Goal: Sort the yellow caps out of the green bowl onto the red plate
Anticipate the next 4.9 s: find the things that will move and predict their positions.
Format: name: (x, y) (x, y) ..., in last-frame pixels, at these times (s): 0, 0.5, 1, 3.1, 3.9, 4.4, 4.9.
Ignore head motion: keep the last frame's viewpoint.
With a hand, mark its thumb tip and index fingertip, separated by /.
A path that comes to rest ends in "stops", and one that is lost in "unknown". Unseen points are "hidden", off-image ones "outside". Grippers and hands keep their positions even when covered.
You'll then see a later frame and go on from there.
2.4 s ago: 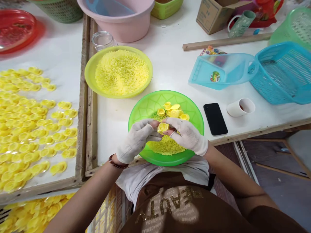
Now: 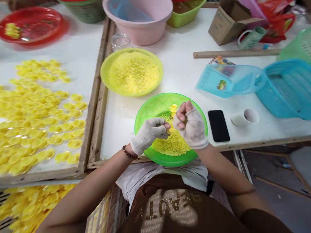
yellow plastic cap: hidden hidden hidden hidden (175, 117) (183, 122) (179, 124)
left hand: (173, 126)/(168, 127) (173, 128)/(169, 130) (170, 126)/(166, 127) (172, 107)/(170, 113) (174, 116)/(172, 117) (174, 122)/(173, 122) (169, 124)/(170, 122)
right hand: (189, 99)/(184, 114) (198, 100)/(188, 113) (195, 104)/(187, 116) (160, 140)/(167, 146) (199, 102)/(196, 115) (199, 95)/(191, 109) (193, 105)/(190, 118)

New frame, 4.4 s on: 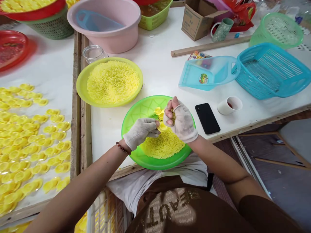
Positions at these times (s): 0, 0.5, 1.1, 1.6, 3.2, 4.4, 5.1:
yellow plastic cap: (162, 126) (160, 129) (157, 131) (156, 133) (64, 115) stops
left hand: (160, 125)/(160, 125) (155, 129)/(156, 126) (152, 128)/(152, 126) (153, 131)/(153, 127) (61, 102)/(61, 105) (161, 127)/(158, 129) (161, 130)/(157, 132)
right hand: (174, 96)/(171, 110) (171, 107)/(172, 119) (162, 136)/(158, 130) (163, 132)/(161, 129) (154, 155)/(154, 151) (166, 99)/(165, 111) (167, 103)/(166, 114)

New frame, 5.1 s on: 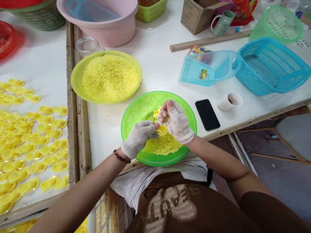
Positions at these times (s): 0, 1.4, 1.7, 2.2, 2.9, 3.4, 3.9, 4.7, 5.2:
yellow plastic cap: (162, 129) (155, 134) (117, 123) hidden hidden hidden hidden hidden hidden
yellow plastic cap: hidden hidden hidden hidden hidden (155, 120) (158, 127) (121, 141) (92, 154)
left hand: (161, 126)/(158, 128) (151, 131)/(153, 134) (108, 123)/(114, 124) (6, 101)/(11, 107) (137, 109)/(139, 114) (159, 117)/(152, 119) (159, 124)/(156, 126) (131, 133)/(131, 135) (117, 138)/(120, 137)
right hand: (169, 98)/(167, 109) (157, 131)/(157, 132) (161, 134)/(158, 131) (159, 133)/(154, 134) (149, 143)/(156, 145) (167, 101)/(167, 113) (172, 95)/(168, 110) (144, 137)/(142, 135) (159, 132)/(155, 131)

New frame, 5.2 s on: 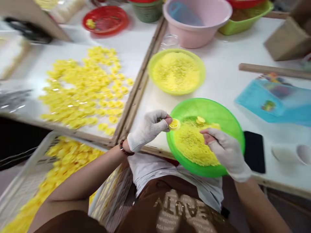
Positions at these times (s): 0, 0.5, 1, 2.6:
yellow plastic cap: (174, 124) (81, 132) hidden (113, 129)
left hand: (173, 121)/(171, 121) (80, 129)/(80, 131) (153, 114)/(154, 111) (203, 133)/(202, 132)
right hand: (205, 136)/(199, 133) (195, 139)/(192, 137) (181, 147)/(186, 149) (240, 112)/(224, 122)

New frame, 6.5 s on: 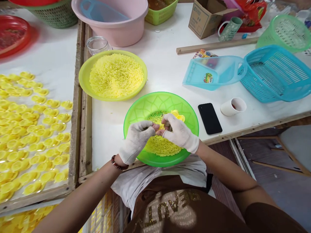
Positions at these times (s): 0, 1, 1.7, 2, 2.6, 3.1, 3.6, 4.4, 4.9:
left hand: (157, 126)/(156, 130) (152, 127)/(151, 132) (41, 107)/(44, 109) (51, 109)/(52, 113) (170, 112)/(174, 112) (153, 120)/(157, 117) (158, 121)/(156, 123) (158, 121)/(154, 122) (157, 123)/(153, 123)
right hand: (158, 132)/(164, 127) (157, 128)/(158, 126) (158, 131)/(158, 129) (157, 131)/(156, 128) (153, 141)/(159, 143) (168, 107)/(169, 115) (175, 96)/(171, 107) (164, 117)/(169, 122) (162, 125)/(162, 122)

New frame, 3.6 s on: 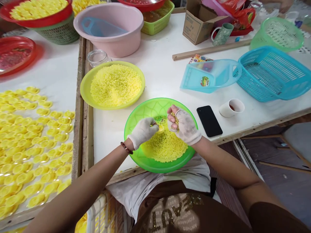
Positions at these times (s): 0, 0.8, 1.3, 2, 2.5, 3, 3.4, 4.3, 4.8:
yellow plastic cap: (160, 129) (157, 128) (157, 131) (157, 133) (155, 133) (64, 135) hidden hidden hidden
left hand: (157, 126)/(156, 128) (157, 127)/(153, 128) (156, 130)/(152, 129) (155, 130)/(153, 131) (154, 129)/(151, 131) (57, 137)/(59, 142) (62, 138)/(61, 140) (174, 120)/(175, 122) (161, 130)/(157, 134)
right hand: (171, 103)/(169, 113) (163, 123)/(167, 128) (161, 131)/(161, 128) (163, 130)/(161, 131) (166, 129)/(162, 128) (163, 137)/(160, 134) (163, 139)/(160, 136) (154, 151)/(155, 149) (161, 106)/(163, 118)

